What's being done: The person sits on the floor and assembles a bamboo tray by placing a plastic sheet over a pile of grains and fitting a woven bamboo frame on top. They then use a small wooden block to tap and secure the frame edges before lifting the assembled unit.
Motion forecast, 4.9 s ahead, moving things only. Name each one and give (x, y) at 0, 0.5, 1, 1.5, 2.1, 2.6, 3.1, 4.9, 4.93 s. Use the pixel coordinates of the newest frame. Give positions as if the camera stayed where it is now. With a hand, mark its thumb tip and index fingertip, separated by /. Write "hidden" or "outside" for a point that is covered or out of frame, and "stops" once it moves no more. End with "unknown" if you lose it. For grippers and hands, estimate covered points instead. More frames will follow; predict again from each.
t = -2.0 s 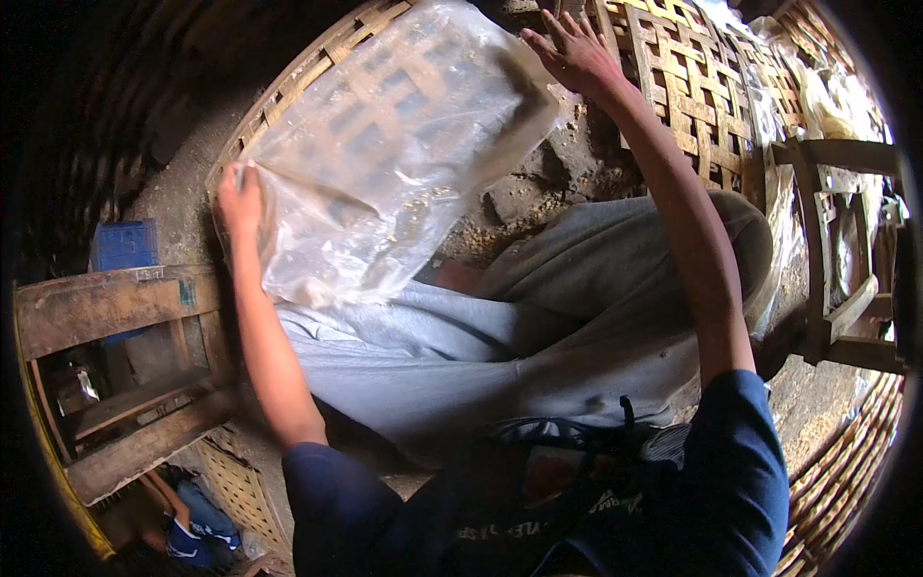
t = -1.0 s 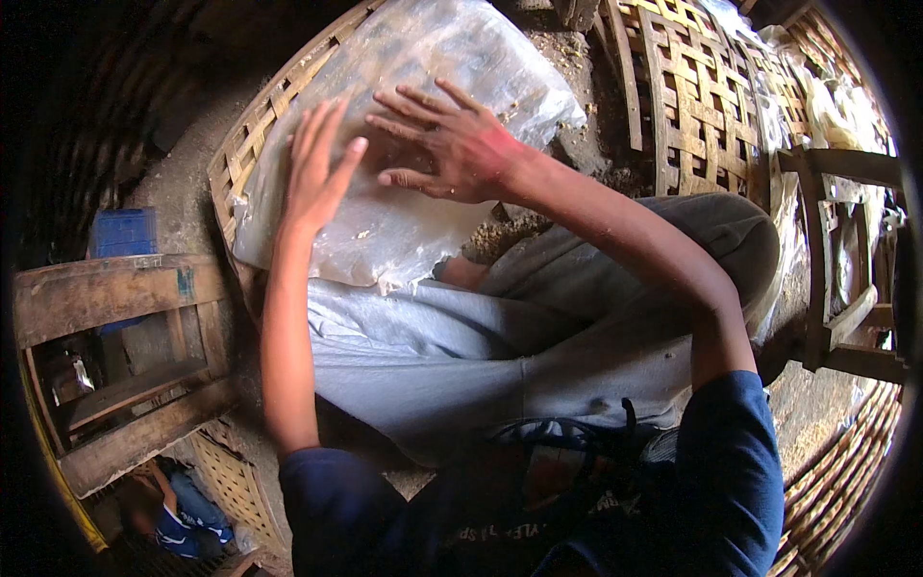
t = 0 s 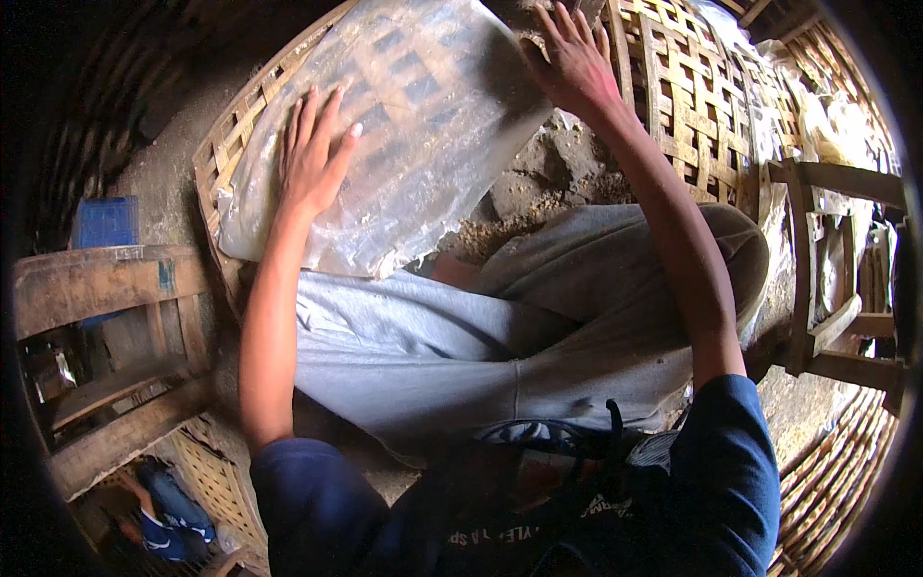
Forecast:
left hand: (356, 131)/(338, 90) (334, 120)/(320, 86) (344, 121)/(330, 82) (356, 116)/(338, 77) (365, 134)/(350, 88) (387, 137)/(364, 90) (324, 110)/(291, 69) (360, 127)/(354, 78) (353, 141)/(346, 87)
right hand: (508, 44)/outside (428, 141)/(423, 82) (392, 265)/(367, 201) (389, 229)/(357, 172) (380, 206)/(363, 139) (402, 140)/(406, 69) (499, 81)/(499, 39) (499, 64)/(503, 16) (477, 86)/(476, 33)

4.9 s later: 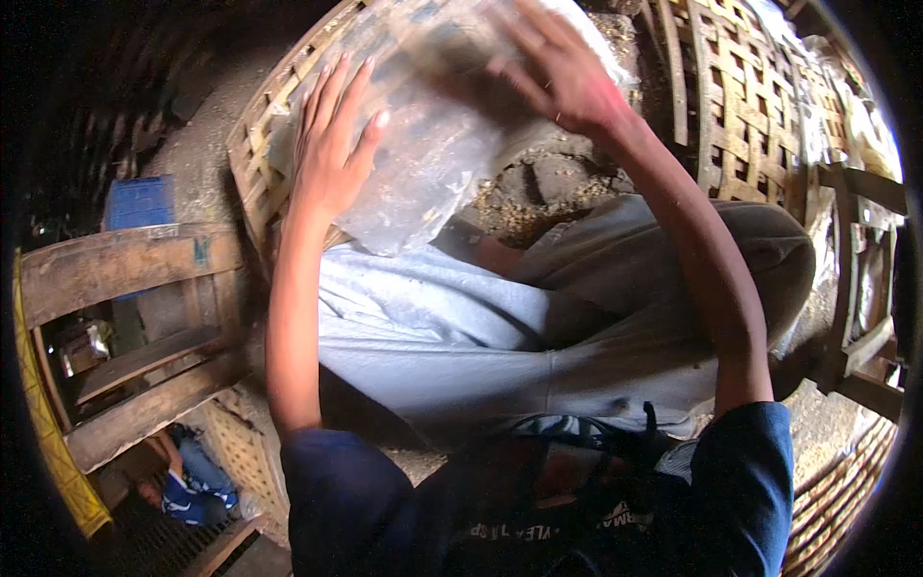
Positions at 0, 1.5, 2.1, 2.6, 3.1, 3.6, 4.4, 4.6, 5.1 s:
translucent plastic sheet: (430, 115) (457, 88) (433, 112) (442, 101) (458, 92) (451, 112) (454, 101) (461, 99) (456, 93)
left hand: (382, 121)/(372, 67) (301, 74)/(302, 85) (279, 93)/(292, 98) (303, 73)/(303, 72) (320, 67)/(315, 59) (337, 71)/(326, 53) (329, 82)/(311, 69) (322, 68)/(307, 55) (291, 64)/(291, 70)
right hand: (510, 62)/(505, 8) outside (403, 197)/(386, 129) (464, 24)/outside (368, 77)/(353, 21) (448, 131)/(463, 101) (411, 120)/(392, 63) (485, 49)/outside (454, 97)/(436, 52)

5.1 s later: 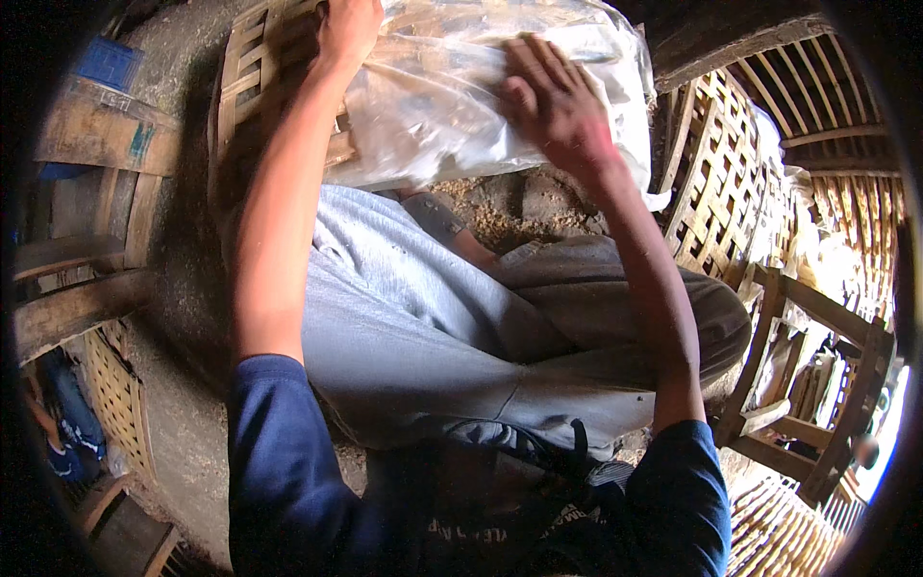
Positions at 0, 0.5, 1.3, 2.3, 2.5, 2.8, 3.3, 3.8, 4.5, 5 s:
translucent plastic sheet: (493, 89) (491, 83) (496, 95) (503, 99) (503, 101) (505, 103) (509, 94) (523, 88) (485, 95) (489, 91)
left hand: outside (424, 25)/outside (424, 36)/outside unknown
right hand: (502, 93)/(508, 46) (405, 184)/(409, 101) (510, 224)/(488, 132) (462, 218)/(438, 147) (457, 212)/(450, 150) (488, 178)/(488, 148) (471, 168)/(456, 153) (463, 110)/(478, 72) (639, 62)/(635, 60) (467, 89)/(490, 35)

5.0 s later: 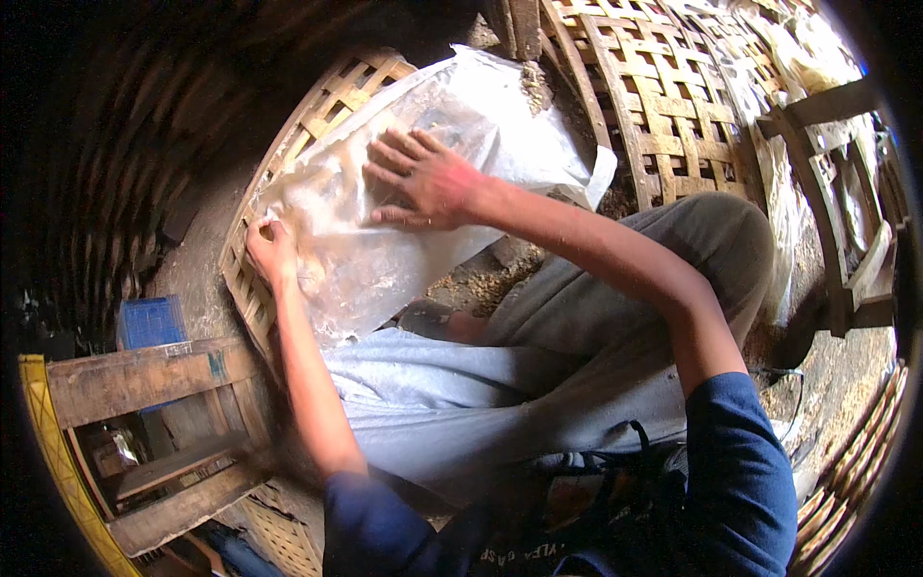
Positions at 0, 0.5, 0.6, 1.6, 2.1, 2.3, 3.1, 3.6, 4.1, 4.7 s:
translucent plastic sheet: (411, 188) (382, 199) (394, 193) (379, 200) (377, 203) (370, 204) (348, 211) (351, 203) (360, 207) (359, 212)
left hand: (268, 221)/(261, 221) (257, 237)/(253, 233) (260, 232)/(256, 227) (225, 272)/(225, 272) (244, 281)/(238, 269) (238, 291)/(231, 276) (259, 232)/(224, 230) (280, 212)/(250, 205) (284, 212)/(248, 203) unknown
right hand: (373, 220)/(365, 160) (422, 119)/(423, 80) (459, 95)/(473, 63) (477, 96)/(491, 99) (489, 42)/(486, 47) (461, 23)/(465, 29) (384, 152)/(360, 105) (375, 197)/(356, 136) (434, 111)/(442, 53) (490, 66)/(511, 25)

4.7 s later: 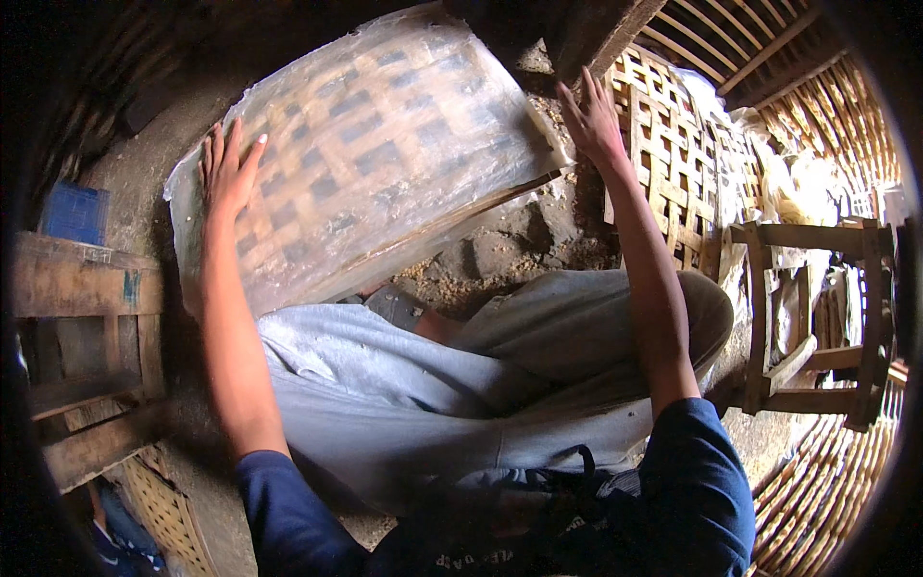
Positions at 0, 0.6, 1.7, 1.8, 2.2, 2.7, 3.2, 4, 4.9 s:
translucent plastic sheet: (350, 175) (342, 180) (363, 155) (338, 164) (356, 161) (363, 158) (361, 156) (337, 165) (383, 175)
woven bamboo tray: (678, 176) (678, 176) (678, 176) (678, 176) (669, 174) (680, 180) (707, 200) (735, 161) (663, 206)
right hand: (539, 96)/(572, 70) (414, 167)/(422, 105) (497, 103)/(507, 80) (546, 92)/(568, 91) (612, 188)/(625, 194) (611, 199)/(631, 208) (698, 153)/(709, 158) (802, 162)/(789, 161) (727, 233)/(736, 219)

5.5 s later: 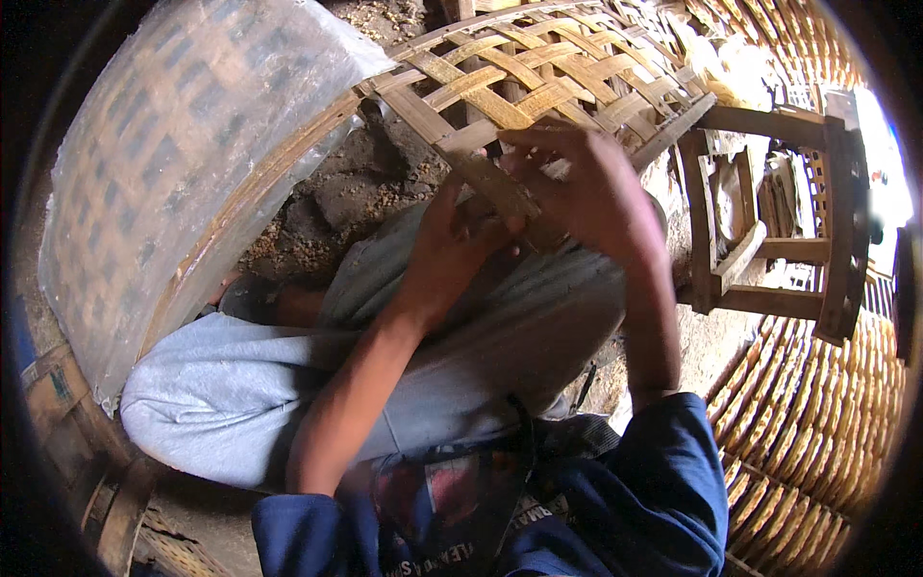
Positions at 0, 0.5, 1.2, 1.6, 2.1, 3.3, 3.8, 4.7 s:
woven bamboo tray: (541, 89) (523, 82) (526, 86) (527, 81) (526, 93) (507, 98) (501, 100) (500, 96)
left hand: (515, 223)/(486, 154) (510, 232)/(491, 160) (518, 246)/(492, 173) (511, 219)/(494, 163) (489, 194)/(469, 164) (451, 202)/(450, 166) (441, 194)/(449, 158) (449, 186)/(451, 165)
right hand: (516, 164)/(516, 137) (475, 178)/(479, 157) (483, 169)/(491, 163) (484, 180)/(474, 172) (541, 156)/(545, 152) (481, 174)/(480, 163) (488, 156)/(488, 142) (479, 180)/(481, 166)

